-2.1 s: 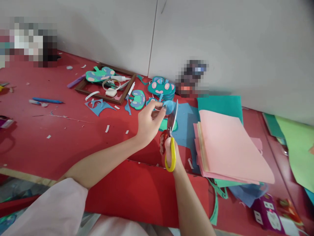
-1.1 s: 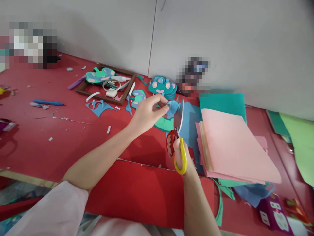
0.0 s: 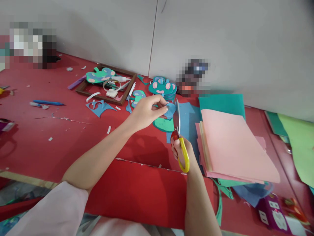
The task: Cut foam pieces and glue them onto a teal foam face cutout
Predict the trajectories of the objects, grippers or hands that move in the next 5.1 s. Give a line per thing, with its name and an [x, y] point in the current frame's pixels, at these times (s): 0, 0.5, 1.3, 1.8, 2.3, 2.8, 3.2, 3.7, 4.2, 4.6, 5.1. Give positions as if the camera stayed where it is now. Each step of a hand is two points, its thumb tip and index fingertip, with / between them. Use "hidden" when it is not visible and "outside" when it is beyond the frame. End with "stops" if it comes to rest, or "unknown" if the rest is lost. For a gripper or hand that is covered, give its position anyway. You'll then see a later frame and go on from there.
scissors with yellow and red handles: [179, 136] [181, 138] [180, 134] [164, 139] [160, 139] [163, 144] stops
round blue foam piece: [170, 110] [166, 113] [165, 97] [167, 97] [169, 100] [177, 108] [184, 134] [182, 125] [180, 122] [180, 122] [183, 121]
left hand: [167, 109]/[166, 109] [165, 110]/[162, 112] [164, 96]/[161, 97] [163, 97]/[163, 98] [165, 100]/[165, 100] [173, 108]/[172, 108] [180, 131]/[181, 132] [172, 126]/[172, 127] [169, 126]/[170, 126] [167, 126]/[168, 125] [159, 119]/[159, 118]
right hand: [174, 140]/[174, 146] [176, 144]/[178, 148] [172, 136]/[181, 142] [167, 143]/[166, 135] [163, 143]/[163, 136] [184, 131]/[177, 134] [186, 131]/[181, 136] [188, 125]/[185, 126] [185, 121]/[183, 122] [185, 121]/[183, 122] [188, 120]/[186, 121]

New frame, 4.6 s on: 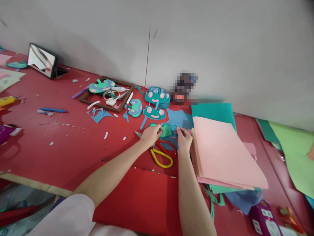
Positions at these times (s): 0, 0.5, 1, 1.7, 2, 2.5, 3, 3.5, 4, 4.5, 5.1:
round blue foam piece: [174, 128] [177, 128] [175, 128] [167, 131] stops
left hand: [161, 132]/[162, 132] [154, 126]/[154, 125] [154, 127]/[154, 123] [157, 128]/[158, 124] [157, 129]/[157, 126] [155, 125]/[156, 125] [156, 129]/[156, 130] [158, 132]/[158, 129] [157, 131]/[155, 131] [145, 111]/[145, 116] [158, 126]/[158, 125]
right hand: [178, 128]/[177, 129] [181, 127]/[180, 128] [179, 128]/[178, 129] [171, 128]/[169, 130] stops

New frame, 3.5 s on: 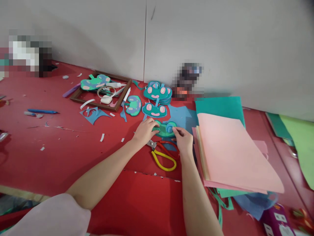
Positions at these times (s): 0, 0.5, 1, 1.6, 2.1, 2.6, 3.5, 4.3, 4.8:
left hand: [158, 131]/[159, 128] [157, 129]/[155, 130] [143, 109]/[143, 115] [158, 125]/[158, 123] [157, 130]/[157, 130] [128, 103]/[130, 117] [153, 117]/[153, 115] [154, 123]/[155, 113] [163, 125]/[164, 130]

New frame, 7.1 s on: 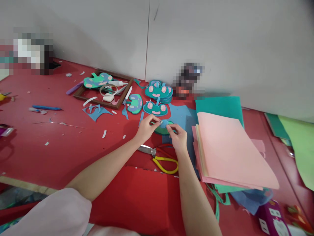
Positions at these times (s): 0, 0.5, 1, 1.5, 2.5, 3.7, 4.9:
round blue foam piece: hidden hidden [156, 122] [156, 123] [163, 123] [164, 124] [157, 124]
left hand: [162, 121]/[158, 123] [162, 122]/[159, 125] [153, 121]/[152, 121] [152, 122]/[151, 122] [160, 121]/[157, 122] [162, 123]/[161, 124] [153, 122]/[153, 123]
right hand: [168, 126]/[167, 128] [169, 126]/[168, 128] [173, 126]/[173, 128] [172, 127]/[172, 130] [169, 125]/[168, 126] [169, 125]/[168, 126] [172, 125]/[175, 120]

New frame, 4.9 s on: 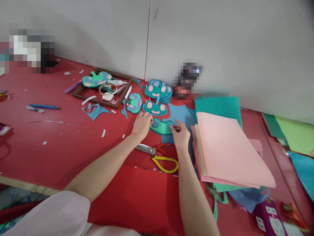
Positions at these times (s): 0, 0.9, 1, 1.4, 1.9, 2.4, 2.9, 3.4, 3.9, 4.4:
right hand: [171, 125]/[175, 120] [174, 125]/[175, 121] [174, 125]/[175, 121] [174, 125]/[175, 121] [171, 126]/[169, 126] [170, 126]/[169, 126] [171, 126]/[169, 125] [171, 126]/[169, 125] [171, 126]/[169, 125] [176, 126]/[175, 125]

